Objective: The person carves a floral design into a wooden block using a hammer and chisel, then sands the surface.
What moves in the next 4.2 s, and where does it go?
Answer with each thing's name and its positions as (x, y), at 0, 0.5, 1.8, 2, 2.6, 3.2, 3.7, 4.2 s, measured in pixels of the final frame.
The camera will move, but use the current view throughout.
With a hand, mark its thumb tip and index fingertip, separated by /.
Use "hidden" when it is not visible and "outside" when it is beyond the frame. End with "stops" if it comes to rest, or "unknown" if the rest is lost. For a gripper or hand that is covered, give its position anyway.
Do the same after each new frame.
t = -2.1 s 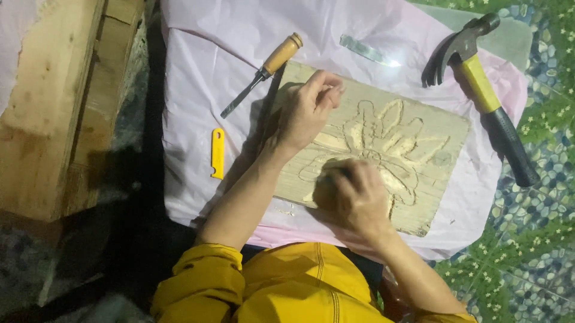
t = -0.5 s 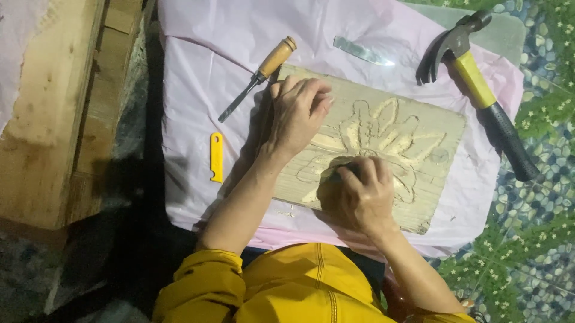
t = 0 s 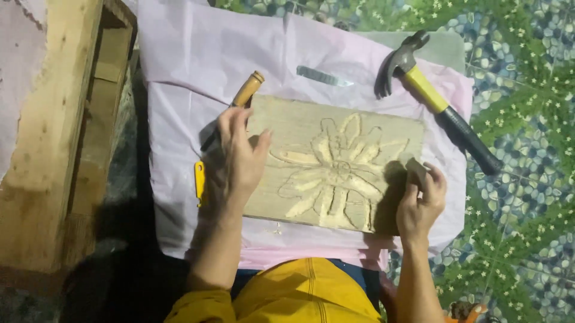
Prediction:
small folded teal-backed sandpaper: (417, 170) (429, 160) (299, 183) (313, 178) (303, 184) (299, 186) (316, 174) (295, 170)
wooden block with flower carving: (331, 164) (334, 164) (342, 151) (341, 153) (341, 158) (341, 157) (341, 155) (343, 152)
left hand: (272, 132)/(255, 111) (282, 142)/(255, 112) (302, 97)/(294, 83) (302, 99)/(294, 85) (303, 100)/(296, 86) (301, 97)/(295, 81) (300, 95)/(293, 83) (301, 93)/(293, 81)
right hand: (414, 177)/(412, 168) (423, 167)/(415, 167) (304, 179)/(299, 174) (323, 179)/(318, 176) (314, 183)/(306, 180) (303, 182)/(296, 177) (327, 174)/(321, 173) (304, 167)/(295, 167)

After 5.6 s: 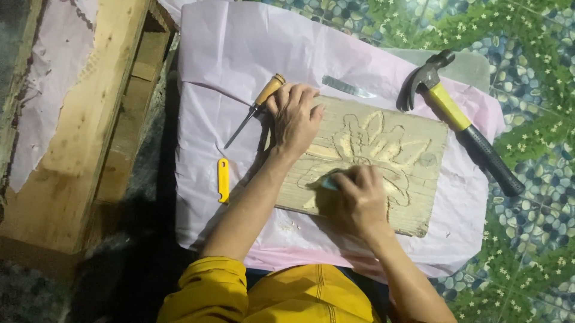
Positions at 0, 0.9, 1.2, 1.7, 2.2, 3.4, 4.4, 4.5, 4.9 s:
small folded teal-backed sandpaper: (332, 182) (356, 161) (346, 156) (355, 153) (313, 157) (394, 180) (390, 186) (394, 188) (390, 186)
wooden block with flower carving: (361, 161) (362, 161) (361, 161) (361, 158) (362, 161) (359, 171) (354, 167) (354, 167) (349, 165)
left hand: (323, 106)/(318, 95) (323, 105)/(318, 94) (323, 105)/(318, 93) (324, 101)/(318, 89) (321, 102)/(319, 92) (320, 108)/(321, 98) (372, 181)/(376, 176) (373, 181)/(378, 178) (327, 127)/(323, 124)
right hand: (339, 184)/(335, 180) (368, 164)/(355, 160) (356, 155)/(349, 155) (362, 151)/(356, 153) (321, 159)/(317, 153) (389, 192)/(394, 174) (376, 190)/(390, 182) (378, 189)/(389, 182) (385, 187)/(383, 177)

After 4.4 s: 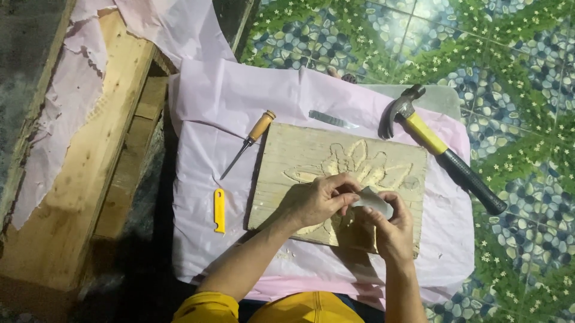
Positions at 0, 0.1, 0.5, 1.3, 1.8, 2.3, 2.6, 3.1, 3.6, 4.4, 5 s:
small folded teal-backed sandpaper: (374, 202) (378, 203) (374, 202) (354, 202) (361, 206) (359, 206) (358, 209) (320, 203) (335, 195) (329, 219) (339, 212)
left hand: (356, 198)/(359, 193) (357, 197)/(361, 194) (312, 152)/(308, 150) (315, 153)/(313, 148) (315, 151)/(314, 147) (316, 150)/(313, 146) (315, 149)/(312, 146) (314, 146)/(313, 143) (313, 151)/(312, 147) stops
right hand: (363, 207)/(375, 199) (365, 206)/(373, 198) (370, 204)/(367, 194) (365, 211)/(356, 196) (361, 213)/(357, 197) (355, 212)/(352, 198) (354, 209)/(353, 203) (320, 207)/(311, 202) (335, 202)/(329, 190) (321, 222)/(320, 219) (335, 212)/(336, 207)

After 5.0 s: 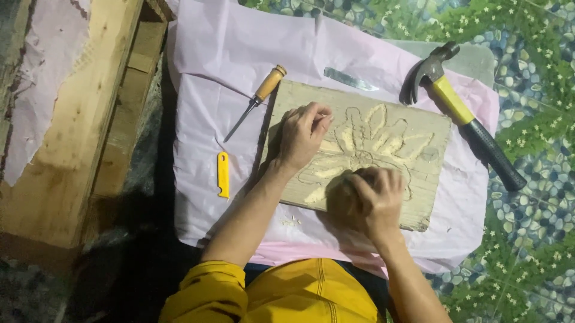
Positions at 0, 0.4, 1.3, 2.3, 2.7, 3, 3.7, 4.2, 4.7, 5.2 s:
small folded teal-backed sandpaper: (352, 183) (335, 191) (359, 189) (343, 180) (343, 173) (339, 170) (357, 163) (345, 177) (358, 166) (326, 150)
left hand: (331, 117)/(329, 112) (333, 116)/(331, 111) (331, 117)/(328, 113) (332, 121)/(328, 117) (333, 123)/(328, 118) (332, 124)/(327, 119) (331, 123)/(327, 120) (332, 123)/(328, 119) (329, 123)/(326, 120) (316, 114)/(313, 113)
right hand: (348, 183)/(349, 178) (333, 192)/(333, 189) (350, 193)/(347, 187) (342, 181)/(339, 179) (335, 176)/(336, 173) (335, 171)/(334, 171) (362, 167)/(360, 162) (342, 179)/(338, 176) (367, 166)/(357, 162) (326, 152)/(323, 151)

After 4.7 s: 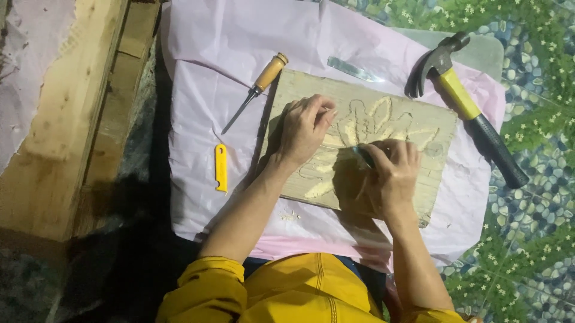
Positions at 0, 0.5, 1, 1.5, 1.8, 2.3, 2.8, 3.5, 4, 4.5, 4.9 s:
small folded teal-backed sandpaper: (364, 155) (331, 138) (362, 136) (362, 145) (346, 176) (336, 185) (368, 174) (384, 180) (364, 158) (353, 165) (346, 164)
wooden block with flower carving: (356, 147) (356, 147) (355, 146) (356, 147) (359, 145) (359, 144) (361, 147) (370, 147) (362, 145) (358, 143) (357, 142)
left hand: (337, 110)/(333, 107) (324, 100)/(320, 99) (325, 100)/(321, 99) (325, 100)/(322, 99) (325, 98)/(322, 97) (325, 98)/(322, 97) (327, 99)/(323, 99) (364, 141)/(361, 136) (342, 123)/(340, 120) stops
right hand: (373, 155)/(363, 151) (332, 139)/(328, 138) (365, 134)/(360, 134) (363, 149)/(360, 150) (353, 174)/(343, 171) (336, 186)/(328, 186) (376, 177)/(370, 169) (384, 181)/(376, 174) (366, 156)/(359, 151) (362, 175)/(346, 166) (354, 176)/(341, 166)

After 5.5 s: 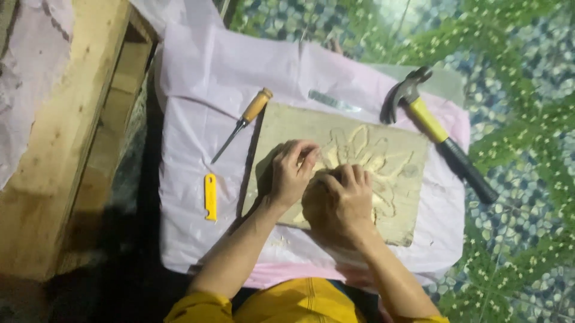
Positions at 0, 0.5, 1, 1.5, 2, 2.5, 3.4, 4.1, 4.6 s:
small folded teal-backed sandpaper: (324, 179) (333, 178) (328, 183) (325, 182) (327, 183) (327, 186) (332, 184) (331, 193) (334, 197)
right hand: (325, 182)/(320, 180) (332, 184)/(330, 178) (333, 188)/(326, 178) (332, 187)/(325, 179) (332, 187)/(324, 180) (331, 187)/(325, 181) (330, 188)/(327, 179) (335, 203)/(333, 185) (337, 207)/(331, 188)

